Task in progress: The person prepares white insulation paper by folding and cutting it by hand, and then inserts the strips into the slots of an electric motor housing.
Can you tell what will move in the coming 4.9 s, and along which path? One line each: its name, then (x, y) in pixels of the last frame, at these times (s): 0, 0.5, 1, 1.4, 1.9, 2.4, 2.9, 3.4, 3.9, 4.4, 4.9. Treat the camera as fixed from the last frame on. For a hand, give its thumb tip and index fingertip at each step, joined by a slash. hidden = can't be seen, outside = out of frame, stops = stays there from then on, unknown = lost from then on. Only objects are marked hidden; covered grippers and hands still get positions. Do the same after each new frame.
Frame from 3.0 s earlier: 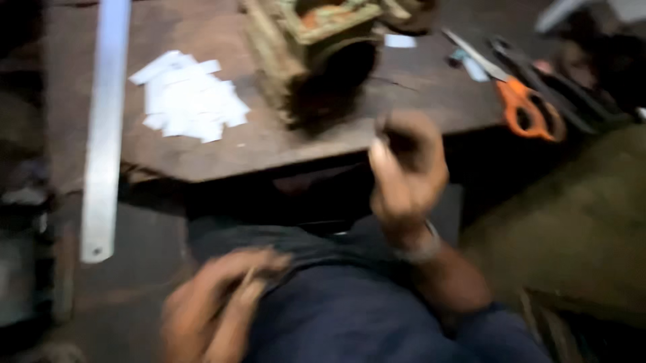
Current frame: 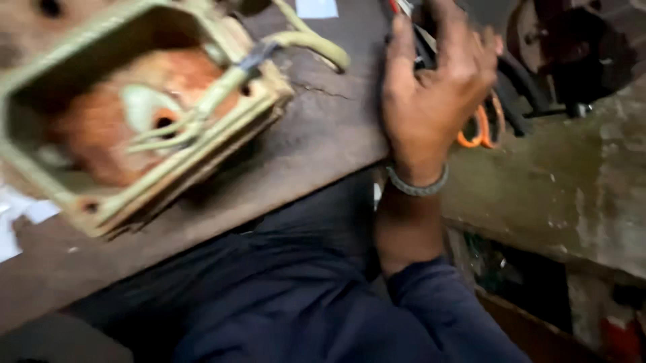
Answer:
white insulation paper strip: hidden hidden hidden hidden hidden hidden hidden outside (190, 351) (263, 337) outside
red pencil: (400, 8) outside (408, 25) stops
right hand: (407, 28)/(432, 3) (409, 80)/(426, 56) (424, 88)/(434, 81) (415, 92)/(437, 59) (416, 80)/(432, 57) (428, 90)/(443, 67) (428, 89)/(438, 68) (432, 134)/(438, 121) (226, 343)/(222, 343) (280, 325)/(279, 305) outside

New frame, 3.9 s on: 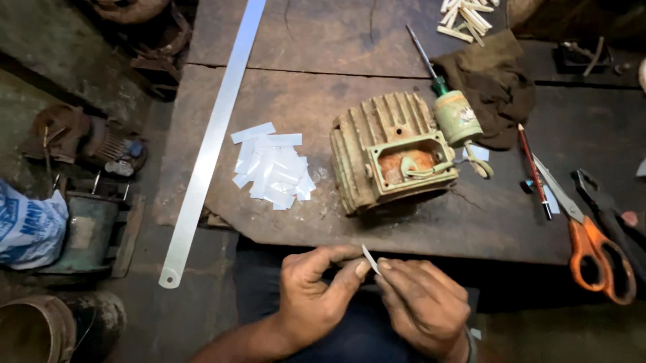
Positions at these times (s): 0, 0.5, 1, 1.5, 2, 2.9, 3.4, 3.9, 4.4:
white insulation paper strip: (370, 260) (385, 307) outside outside outside outside outside outside outside
left hand: (366, 263)/(363, 251) (373, 318)/(373, 317) (371, 356)/(376, 350) outside outside outside outside outside outside
right hand: (379, 276)/(386, 265) (397, 305)/(402, 290) (384, 360)/(383, 341) outside outside outside outside outside outside

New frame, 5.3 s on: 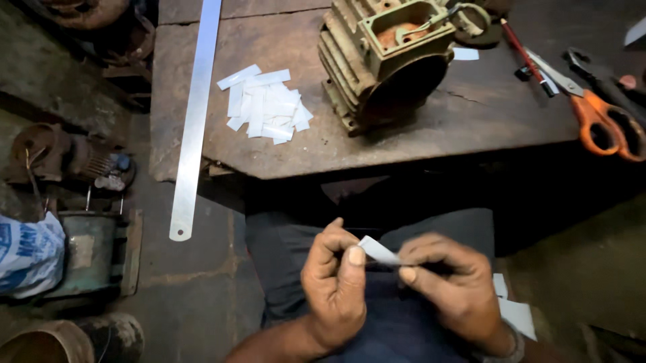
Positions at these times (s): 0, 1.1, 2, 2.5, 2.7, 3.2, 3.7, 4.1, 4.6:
white insulation paper strip: (380, 252) hidden (399, 293) (398, 301) (397, 304) (396, 311) (393, 310) (401, 276) (346, 259)
left hand: (360, 253)/(361, 252) (400, 256)/(399, 250) (396, 279)/(396, 272) (394, 293)/(388, 290) (394, 292)/(382, 293) (396, 296)/(384, 302) (394, 281)/(393, 289) (394, 264)/(389, 266) (335, 253)/(332, 253)
right hand: (402, 277)/(398, 267) (413, 257)/(407, 239) (417, 303)/(407, 277) (436, 332)/(413, 305) (424, 317)/(412, 295) (401, 322)/(402, 306) (412, 296)/(409, 294) (417, 265)/(413, 273) (431, 194)/(443, 189)

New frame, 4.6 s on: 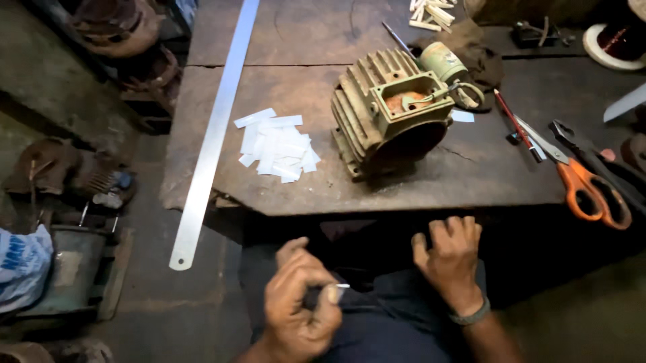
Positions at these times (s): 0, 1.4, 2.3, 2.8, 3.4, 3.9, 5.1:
white insulation paper strip: (340, 292) (289, 321) (365, 310) (370, 285) (423, 191) (422, 176) (422, 176)
blue hacksaw blade piece: hidden hidden outside (441, 292) (475, 188) (465, 148) (442, 180)
wooden drawer with green lining: hidden (436, 291) (436, 291) (427, 252) hidden hidden hidden
left hand: (330, 286)/(327, 286) (282, 307)/(278, 309) (359, 308)/(350, 307) (368, 283)/(359, 287) (430, 211)/(431, 202) (431, 192)/(423, 178) (430, 196)/(420, 177)
right hand: (421, 232)/(432, 228) (429, 239)/(419, 226) (471, 358)/(495, 358) (438, 275)/(452, 281) (485, 188)/(486, 172) (467, 162)/(473, 139) (455, 184)/(456, 167)

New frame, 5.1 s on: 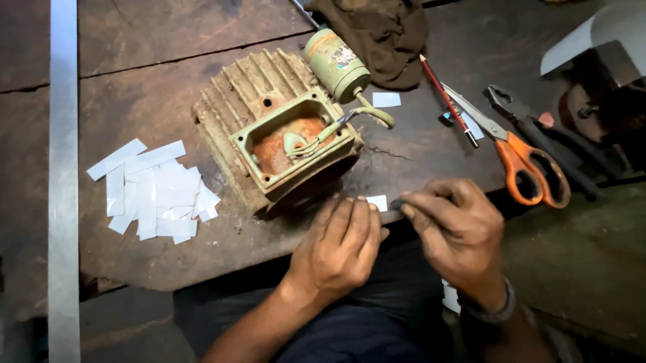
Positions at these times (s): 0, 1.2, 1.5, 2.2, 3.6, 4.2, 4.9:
white insulation paper strip: (373, 204) (369, 195) (368, 195) (367, 195) (364, 195) (365, 194) (391, 275)
blue hacksaw blade piece: (397, 205) (385, 190) (384, 189) (387, 181) hidden hidden hidden
left hand: (385, 227)/(371, 205) (386, 216)/(382, 196) (382, 220)/(382, 195) (379, 214)/(376, 196) (379, 212)/(375, 194) (379, 216)/(378, 194) (393, 276)/(392, 268)
right hand: (411, 206)/(410, 189) (403, 198)/(393, 181) (403, 192)/(389, 175) (403, 186)/(394, 173) (406, 192)/(392, 179) (409, 183)/(392, 169) (417, 269)/(429, 252)

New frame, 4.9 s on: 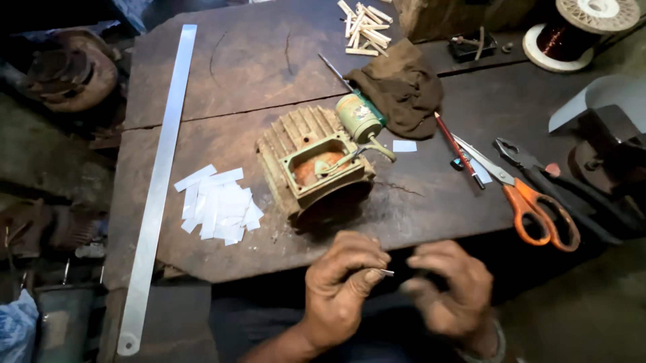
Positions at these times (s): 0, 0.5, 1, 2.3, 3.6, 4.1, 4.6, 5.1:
white insulation paper strip: (382, 271) (369, 229) (373, 220) (372, 212) (371, 219) (376, 290) (368, 331) (366, 336)
blue hacksaw blade piece: hidden (387, 235) (405, 219) (394, 211) (393, 200) (428, 204) stops
left hand: (383, 273)/(382, 265) (360, 272)/(357, 255) (400, 254)/(379, 222) (388, 229)/(385, 215) (387, 242)/(385, 223) (369, 294)/(364, 287) (357, 338)/(356, 326) (367, 362)/(363, 328)
right hand: (408, 276)/(418, 259) (385, 241)/(387, 219) (418, 224)/(408, 209) (415, 219)/(403, 202) (410, 207)/(396, 193) (383, 290)/(391, 275) (376, 338)/(374, 326) (370, 347)/(371, 340)

